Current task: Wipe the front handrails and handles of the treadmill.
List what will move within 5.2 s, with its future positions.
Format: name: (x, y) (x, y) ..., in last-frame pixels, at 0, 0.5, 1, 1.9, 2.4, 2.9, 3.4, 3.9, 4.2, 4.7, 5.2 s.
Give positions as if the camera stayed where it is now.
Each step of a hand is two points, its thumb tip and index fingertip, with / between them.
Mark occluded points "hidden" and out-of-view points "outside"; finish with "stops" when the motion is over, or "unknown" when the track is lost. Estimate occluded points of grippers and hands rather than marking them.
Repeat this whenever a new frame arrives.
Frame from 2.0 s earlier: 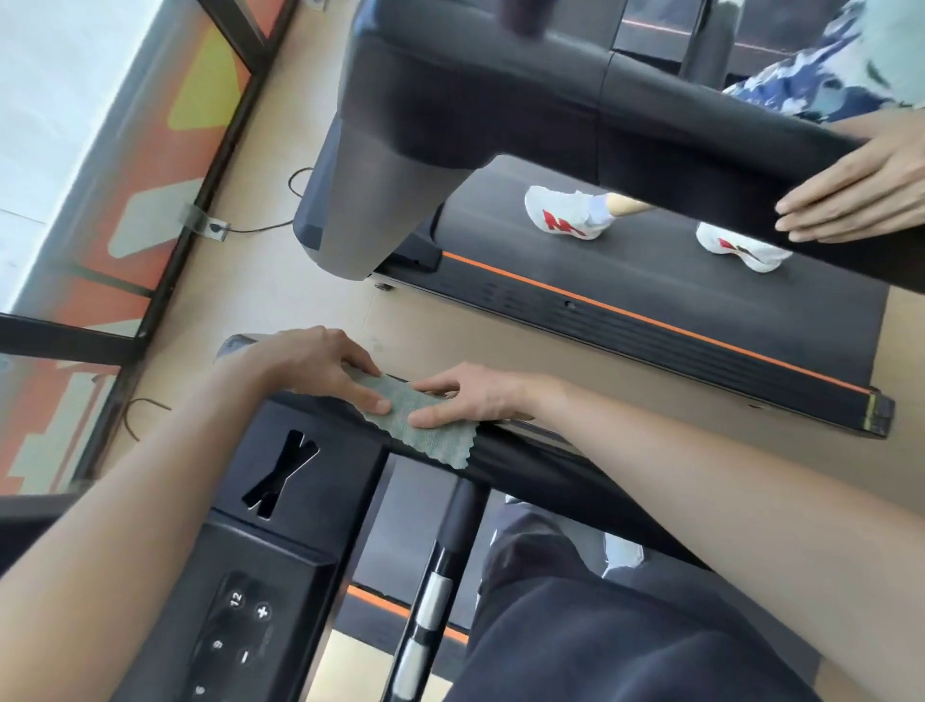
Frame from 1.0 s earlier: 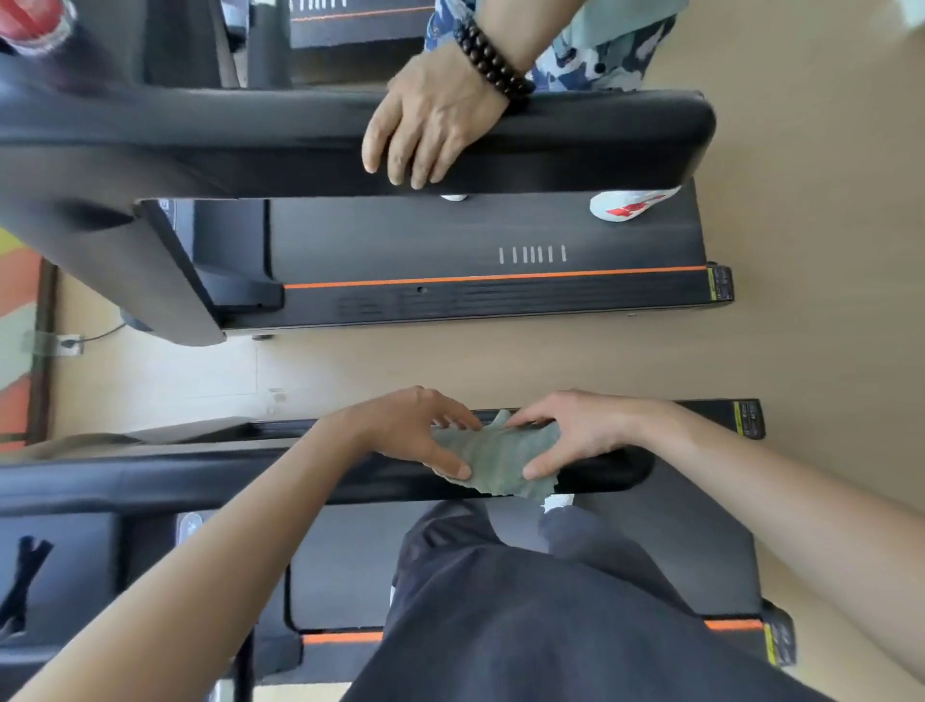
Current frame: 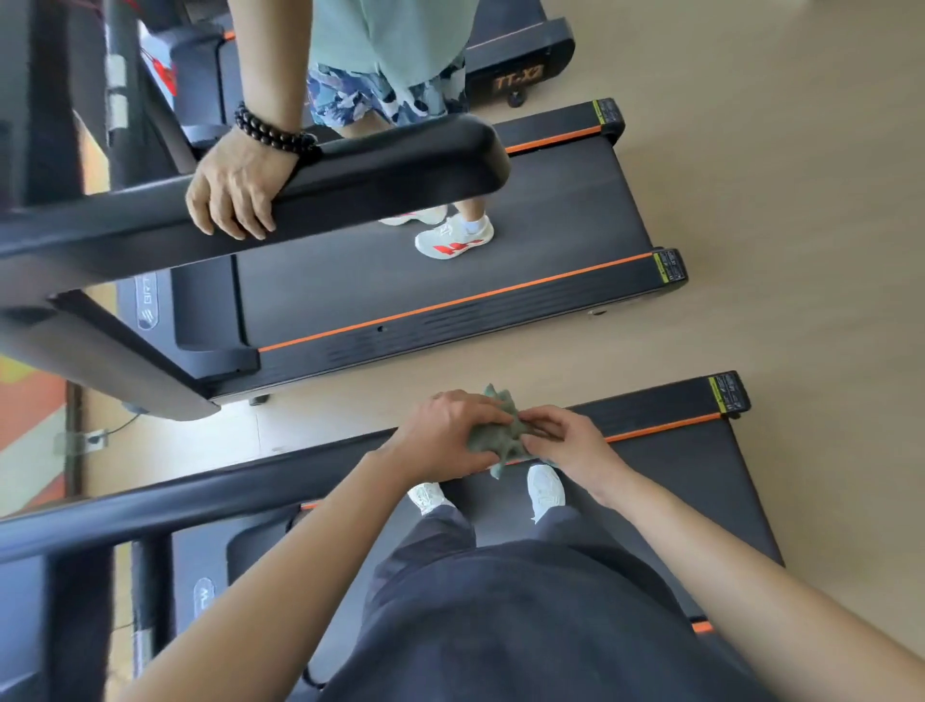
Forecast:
small green cleaning rag: (499, 430) (484, 433) (413, 453) (434, 516) (475, 473) (518, 449) (443, 472) (444, 473) (482, 470) (369, 486) (278, 512)
left hand: (493, 458)/(512, 420) (454, 470)/(463, 434) (383, 490)/(374, 477) (422, 521)/(425, 523) (465, 487)/(466, 477) (463, 480)/(497, 449) (380, 500)/(421, 456) (379, 490)/(425, 454) (414, 483)/(464, 455) (312, 515)/(354, 479) (235, 542)/(268, 503)
right hand: (523, 446)/(521, 424) (501, 471)/(492, 422) (464, 471)/(436, 446) (475, 514)/(451, 508) (431, 453)/(423, 419) (432, 456)/(424, 416) (417, 464)/(421, 429) (401, 474)/(414, 429) (407, 471)/(412, 427) (407, 473)/(415, 420) (306, 503)/(252, 452)

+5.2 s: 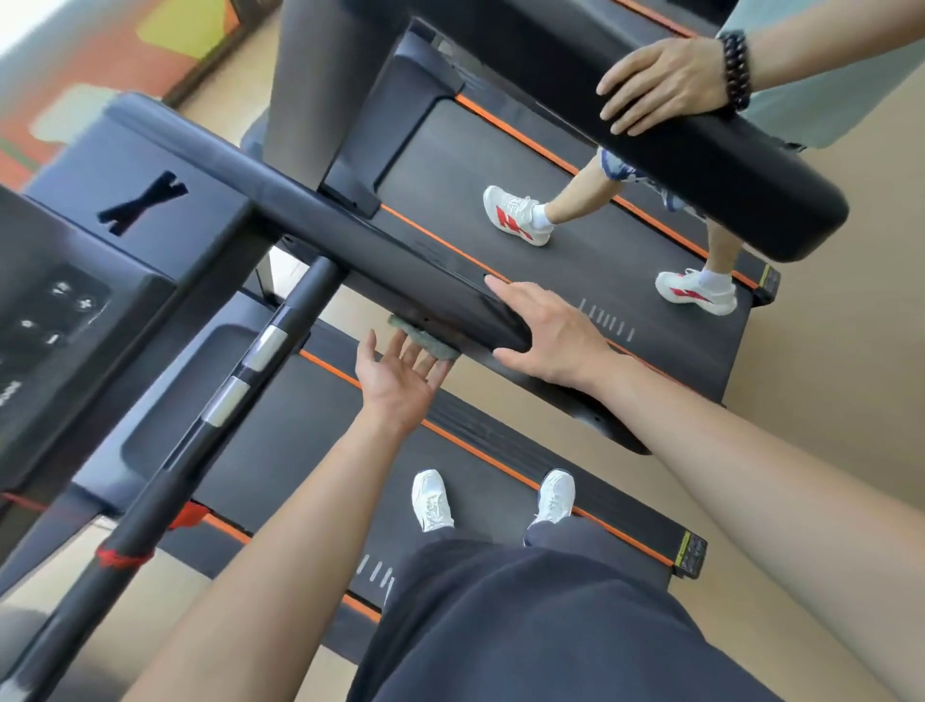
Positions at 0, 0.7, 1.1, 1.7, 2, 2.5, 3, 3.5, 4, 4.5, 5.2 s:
small green cleaning rag: (425, 339) (440, 348) (407, 328) (437, 345) (498, 385) (593, 437) (654, 454) (654, 428) (595, 425) (590, 393) (430, 313)
left hand: (382, 331)/(416, 325) (417, 348)/(437, 334) (380, 337)/(394, 314) (412, 345)/(431, 332) (464, 376)/(494, 368) (556, 415)/(588, 419) (637, 446)/(644, 445) (619, 418)/(624, 424) (542, 435)/(531, 438) (576, 411)/(562, 405) (427, 334)/(424, 333)
right hand: (497, 352)/(492, 277) (485, 351)/(471, 274) (485, 351)/(471, 275) (485, 352)/(472, 275) (490, 354)/(479, 280) (625, 402)/(619, 366) (658, 421)/(653, 388) (692, 457)/(694, 432) (653, 435)/(653, 424) (628, 400)/(615, 379) (468, 322)/(450, 316)

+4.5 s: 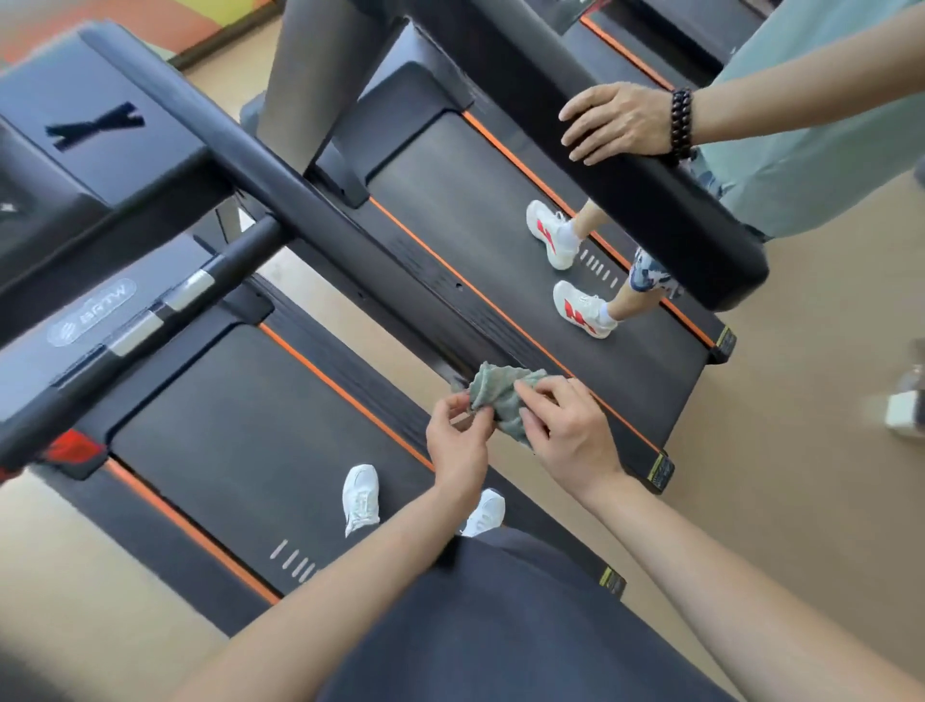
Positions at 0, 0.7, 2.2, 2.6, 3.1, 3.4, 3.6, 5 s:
small green cleaning rag: (502, 392) (366, 290) (479, 386) (545, 433) (530, 396) (453, 339) (393, 292) (233, 231)
left hand: (487, 408)/(476, 401) (363, 311)/(360, 310) (482, 414)/(483, 415) (539, 459)/(547, 466) (518, 409)/(519, 418) (440, 357)/(439, 362) (379, 311)/(378, 317) (109, 395)/(84, 382)
right hand: (533, 403)/(525, 382) (398, 304)/(381, 294) (514, 402)/(504, 394) (584, 444)/(575, 430) (554, 419)/(550, 387) (475, 356)/(473, 323) (418, 313)/(415, 280) (270, 263)/(256, 252)

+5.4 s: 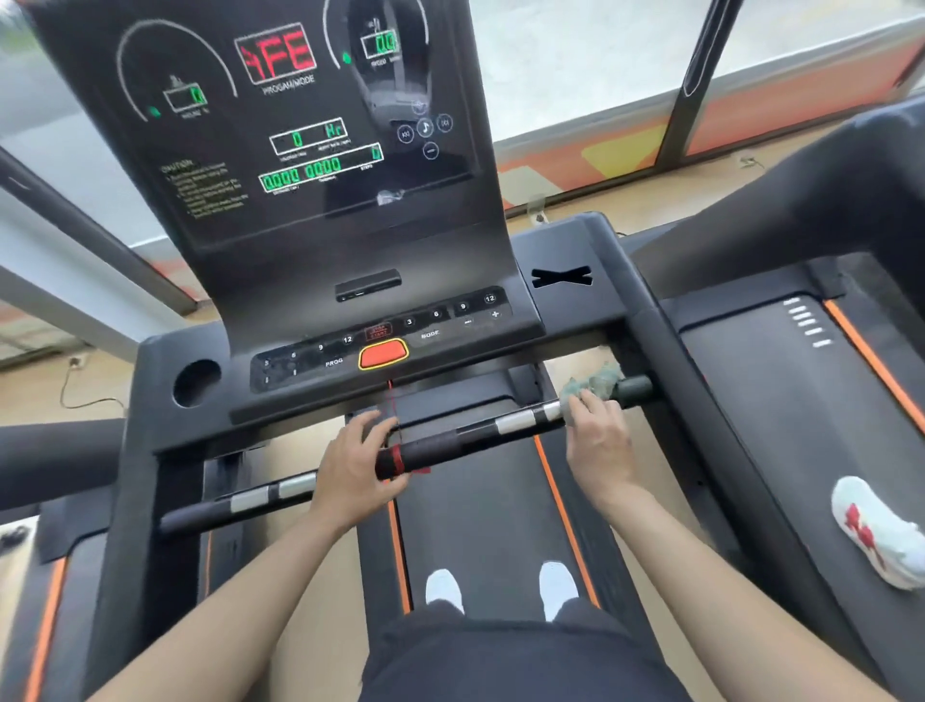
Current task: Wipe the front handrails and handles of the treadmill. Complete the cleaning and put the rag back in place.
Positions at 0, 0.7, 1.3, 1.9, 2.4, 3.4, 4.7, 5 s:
small green cleaning rag: (590, 386) (489, 423) (462, 469) (486, 462) (504, 458) (590, 436) (560, 437) (620, 419)
left hand: (404, 479)/(392, 426) (399, 479)/(382, 467) (397, 479)/(379, 467) (396, 477)/(378, 468) (398, 478)/(378, 468) (429, 478)/(425, 420) (453, 460)/(442, 443) (451, 460)/(441, 443)
right hand: (580, 433)/(571, 414) (497, 456)/(487, 450) (465, 469)/(462, 453) (508, 441)/(489, 444) (526, 441)/(506, 439) (605, 436)/(585, 423) (568, 434)/(555, 425) (634, 417)/(622, 406)

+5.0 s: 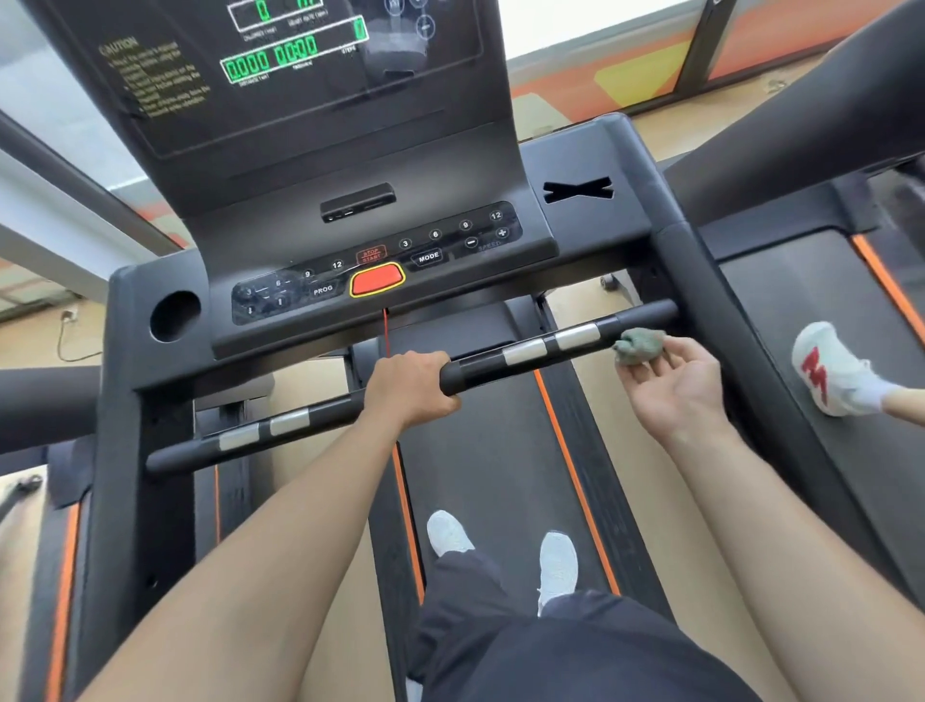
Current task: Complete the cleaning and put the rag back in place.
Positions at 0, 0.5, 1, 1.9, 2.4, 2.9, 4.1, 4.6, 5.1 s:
small green cleaning rag: (639, 346) (643, 330) (604, 323) (448, 354) (374, 383) (367, 363) (310, 652) outside outside
left hand: (453, 396)/(441, 378) (454, 394)/(444, 377) (451, 395)/(439, 379) (404, 413)/(391, 365) (344, 426)/(340, 392) (344, 444)/(338, 393) (299, 692)/(299, 696) outside outside
right hand: (655, 343)/(641, 332) (639, 340)/(637, 324) (614, 348)/(596, 335) (455, 388)/(435, 376) (388, 412)/(369, 404) (377, 382)/(367, 368) (339, 611)/(310, 614) outside outside

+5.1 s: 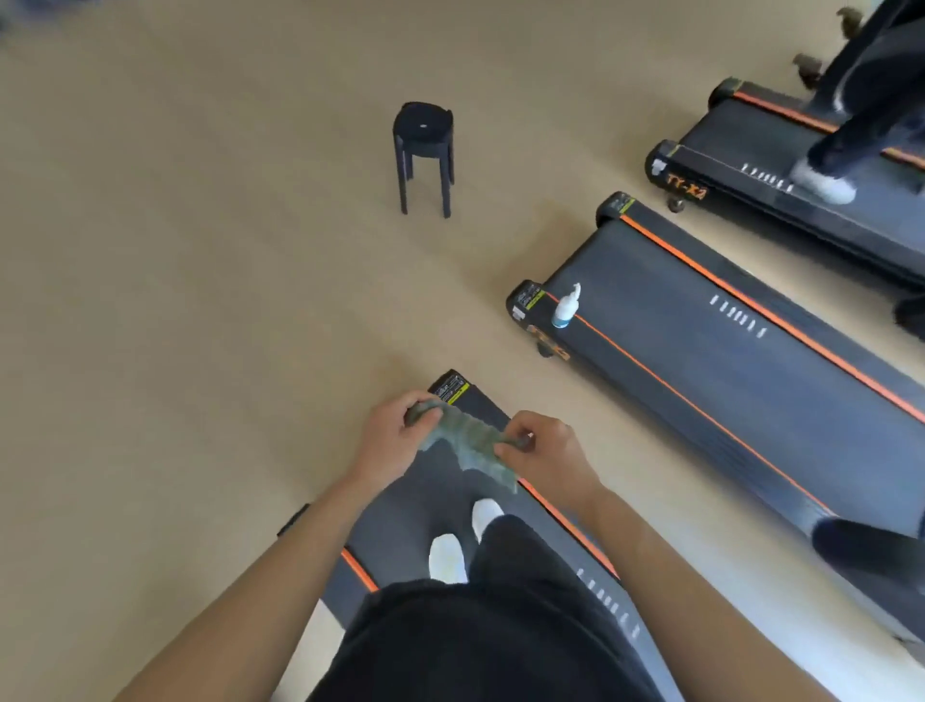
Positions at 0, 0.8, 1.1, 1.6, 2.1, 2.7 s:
small green cleaning rag: (468, 439) (358, 226) (354, 203) (449, 193) (569, 228) (597, 274)
left hand: (437, 415)/(444, 413) (332, 220)/(336, 216) (333, 196)/(336, 194) (433, 183)/(435, 183) (570, 203)/(570, 208) (591, 252)/(593, 258)
right hand: (502, 452)/(511, 453) (395, 222)/(392, 219) (384, 206)/(381, 205) (470, 208)/(468, 203) (577, 251)/(577, 248) (579, 289)/(579, 289)

